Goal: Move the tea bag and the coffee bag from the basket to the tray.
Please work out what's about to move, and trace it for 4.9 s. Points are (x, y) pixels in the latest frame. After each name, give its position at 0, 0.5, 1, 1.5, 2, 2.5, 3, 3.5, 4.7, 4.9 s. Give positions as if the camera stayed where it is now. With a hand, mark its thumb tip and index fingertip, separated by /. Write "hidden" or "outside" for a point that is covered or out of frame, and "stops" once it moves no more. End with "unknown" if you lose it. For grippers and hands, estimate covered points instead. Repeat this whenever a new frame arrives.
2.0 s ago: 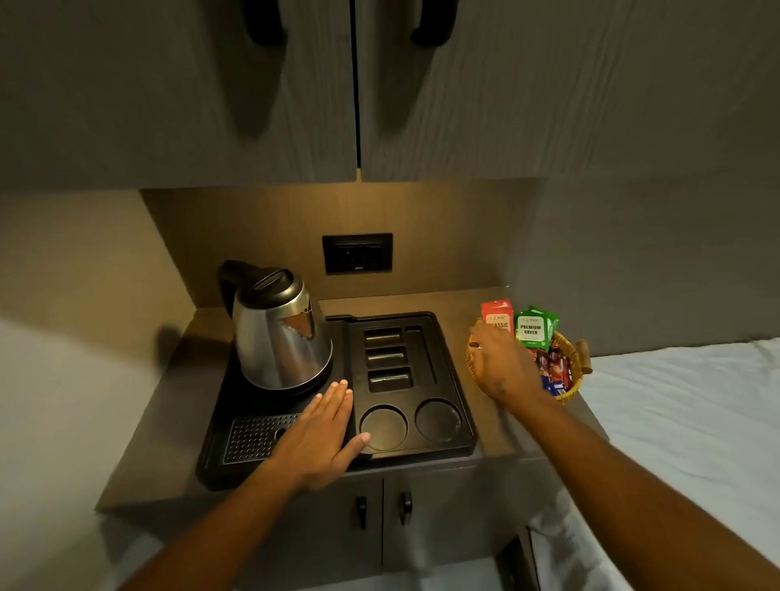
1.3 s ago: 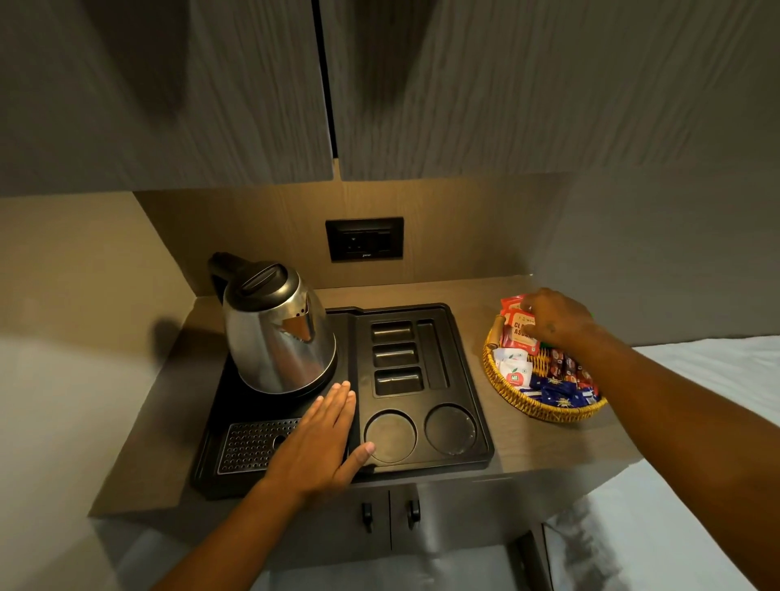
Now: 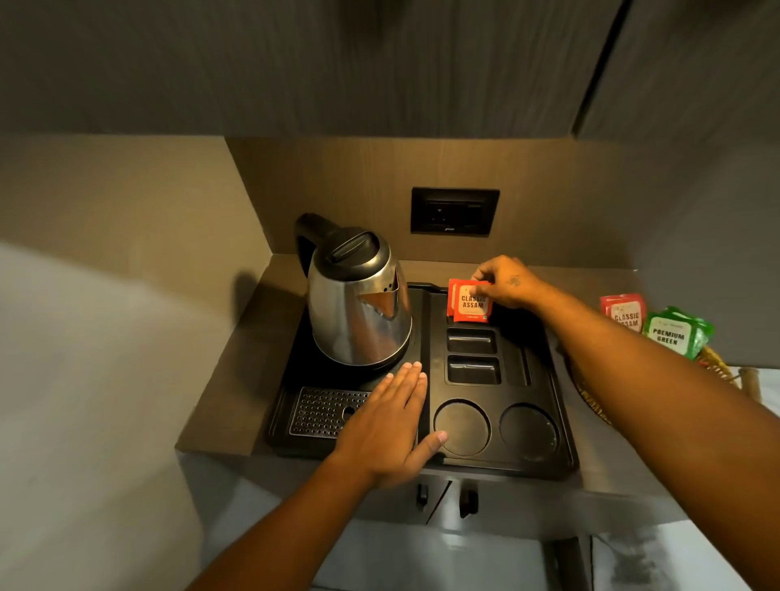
green Premium Green tea bags: (669, 335) (669, 335) (669, 332) (669, 322) (605, 276) (472, 325) stops
white sachets with red logo: (611, 376) (611, 376) (611, 376) (611, 376) (611, 376) (611, 376) (611, 376) (610, 376) (473, 366) (473, 366)
right hand: (469, 292)/(468, 289) (664, 323)/(686, 312) (656, 351)/(700, 327) (665, 334)/(683, 330) (618, 288)/(620, 284) (480, 332)/(483, 308) (475, 340)/(501, 307) (615, 398)/(618, 376) (643, 399)/(622, 361) (676, 433)/(651, 392)

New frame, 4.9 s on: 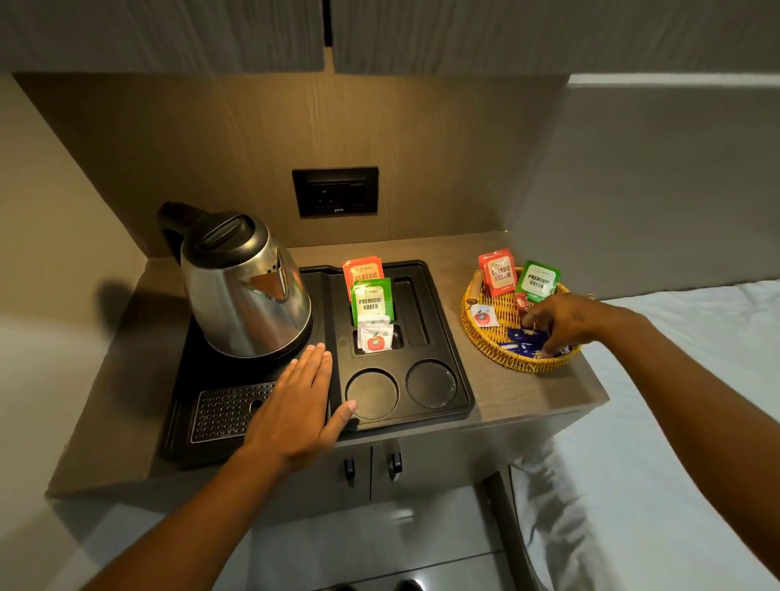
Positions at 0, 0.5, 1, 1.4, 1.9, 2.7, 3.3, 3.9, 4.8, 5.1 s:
blue sachets: (526, 339) (514, 345) (513, 313) (401, 268) (404, 286) (401, 290) stops
red coffee sachets: (534, 316) (534, 316) (534, 316) (534, 316) (534, 316) (525, 323) (530, 323) (410, 304) (412, 319) (411, 323)
left hand: (353, 399)/(328, 348) (353, 399)/(327, 349) (351, 398)/(327, 348) (350, 398)/(326, 346) (354, 397)/(330, 346) (352, 399)/(327, 347) (352, 398)/(327, 346) (352, 399)/(327, 347) (190, 363)/(179, 358) (199, 336)/(192, 355)
right hand: (544, 357)/(524, 329) (533, 358)/(525, 345) (527, 319)/(531, 315) (407, 278)/(402, 279) (417, 295)/(416, 297) (511, 315)/(539, 306) (519, 318)/(537, 309) (397, 308)/(412, 305) (421, 319)/(432, 329) (424, 319)/(433, 332)

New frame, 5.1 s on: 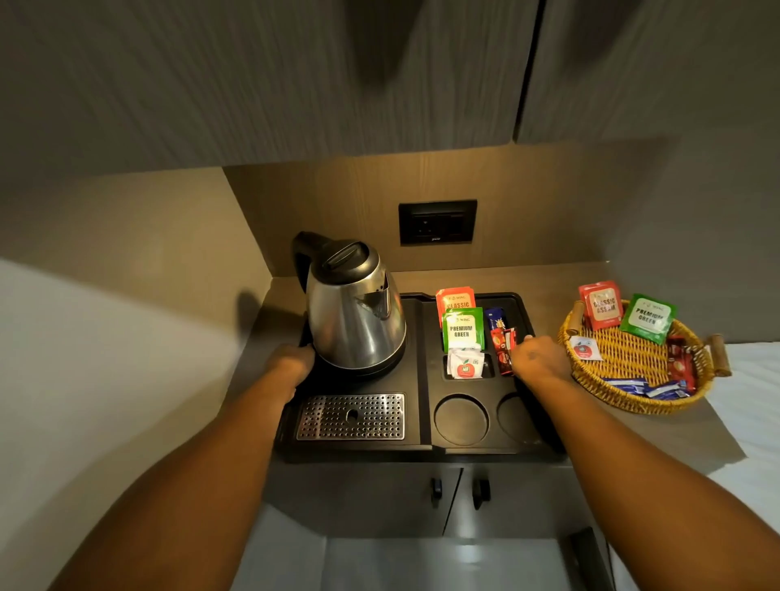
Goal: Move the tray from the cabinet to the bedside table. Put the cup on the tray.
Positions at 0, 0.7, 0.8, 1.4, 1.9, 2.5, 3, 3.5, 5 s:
red Classic Assam tea bags: (456, 300) (531, 281) (614, 309) hidden hidden hidden hidden hidden hidden
green Premium Green tea bags: (463, 329) (537, 321) (618, 354) hidden hidden hidden hidden hidden hidden
white sachets with red logo: (466, 364) (537, 366) (613, 403) hidden hidden hidden hidden outside outside
blue sachets: (495, 318) (582, 313) (672, 349) hidden hidden hidden hidden hidden hidden
red coffee sachets: (503, 350) (588, 349) (670, 391) hidden hidden hidden hidden hidden hidden
black tray: (418, 375) (473, 375) (539, 406) hidden hidden hidden hidden outside outside
steel electric kettle: (355, 307) (403, 282) (473, 298) hidden hidden hidden hidden outside outside
left hand: (313, 345)/(304, 361) (350, 321)/(354, 342) (395, 332)/(394, 362) outside unknown
right hand: (517, 347)/(526, 361) (642, 341)/(640, 360) (724, 380)/(713, 400) unknown

